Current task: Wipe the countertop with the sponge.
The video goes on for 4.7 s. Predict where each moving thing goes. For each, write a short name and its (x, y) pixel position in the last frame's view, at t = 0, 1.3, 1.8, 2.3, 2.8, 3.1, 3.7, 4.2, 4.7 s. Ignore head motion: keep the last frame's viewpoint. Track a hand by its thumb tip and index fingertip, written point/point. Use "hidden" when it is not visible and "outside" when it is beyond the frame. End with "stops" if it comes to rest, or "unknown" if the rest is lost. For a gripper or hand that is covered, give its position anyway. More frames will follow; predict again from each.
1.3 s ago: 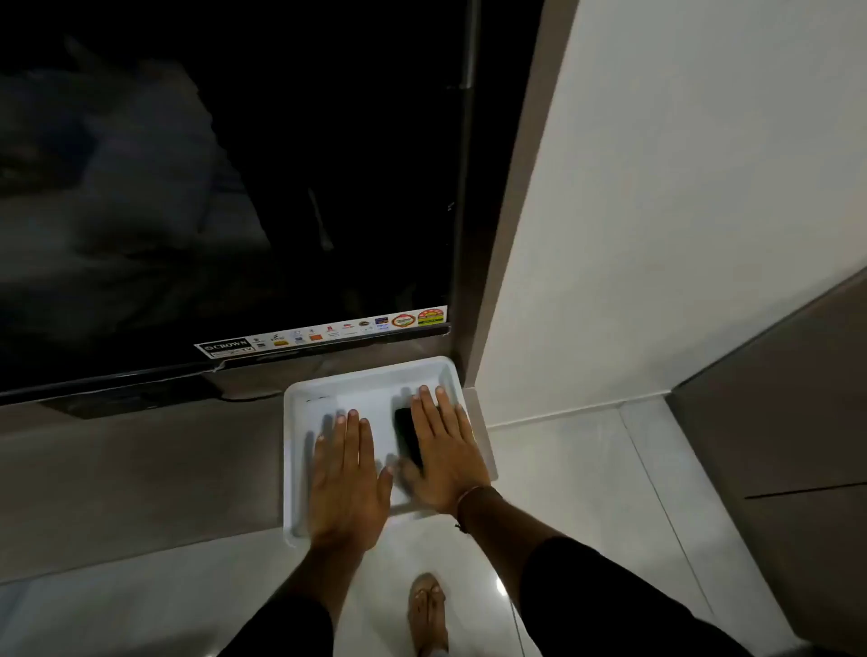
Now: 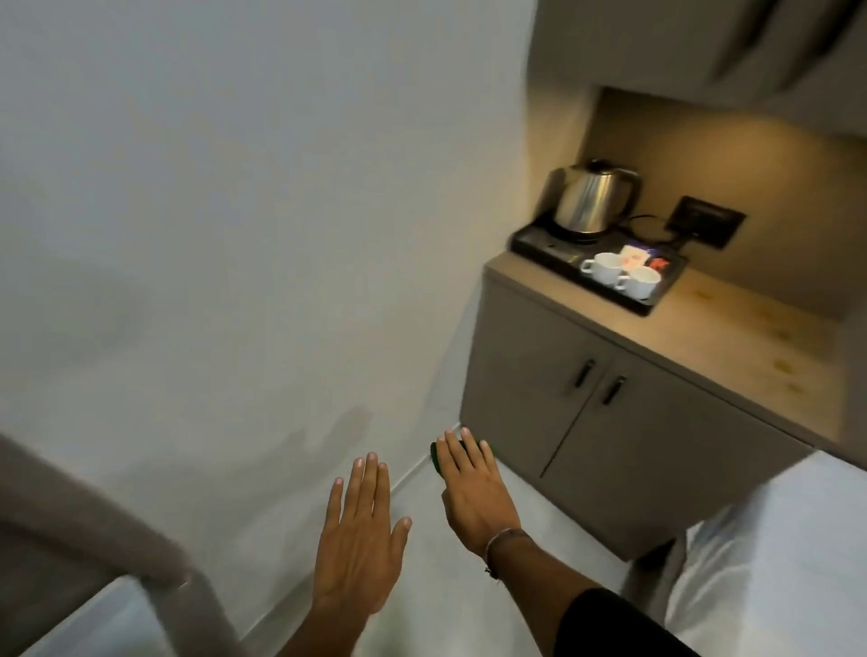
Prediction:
green sponge: (438, 458) (778, 367) (777, 384) (790, 380) (790, 356) (790, 358) (779, 322) (747, 319) (751, 322)
left hand: (424, 510)/(395, 459) (714, 338)/(702, 317) (709, 340)/(699, 318) stops
right hand: (470, 476)/(462, 427) (776, 375)/(797, 355) (775, 390)/(787, 362) (787, 381)/(788, 361) (786, 355)/(788, 336) (789, 363)/(784, 343) (777, 327)/(781, 310) (754, 328)/(750, 307) (752, 329)/(744, 307)

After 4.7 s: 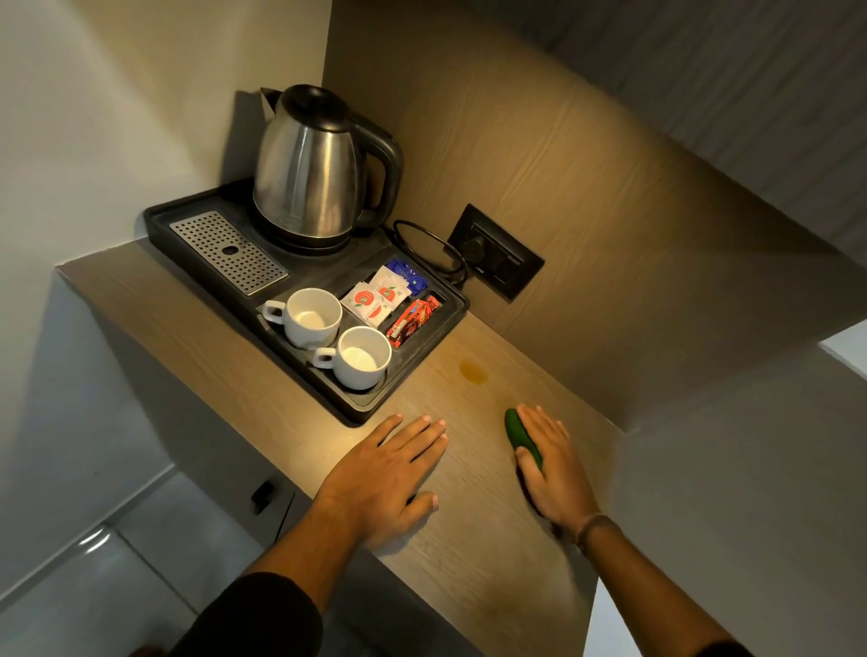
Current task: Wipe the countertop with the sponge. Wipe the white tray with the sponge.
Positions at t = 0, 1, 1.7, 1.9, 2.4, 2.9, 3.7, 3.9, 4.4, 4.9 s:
green sponge: (522, 436) (473, 378) (471, 360) (486, 413) (518, 495) (505, 544) outside outside hidden hidden
left hand: (440, 491)/(447, 431) (441, 488)/(446, 430) (441, 489)/(446, 429) (441, 489)/(446, 429) (440, 495)/(447, 434) (436, 491)/(443, 431) outside unknown
right hand: (521, 450)/(519, 409) (473, 390)/(472, 354) (467, 378)/(466, 344) (494, 418)/(487, 379) (518, 511)/(521, 460) (489, 571)/(511, 508) outside outside unknown

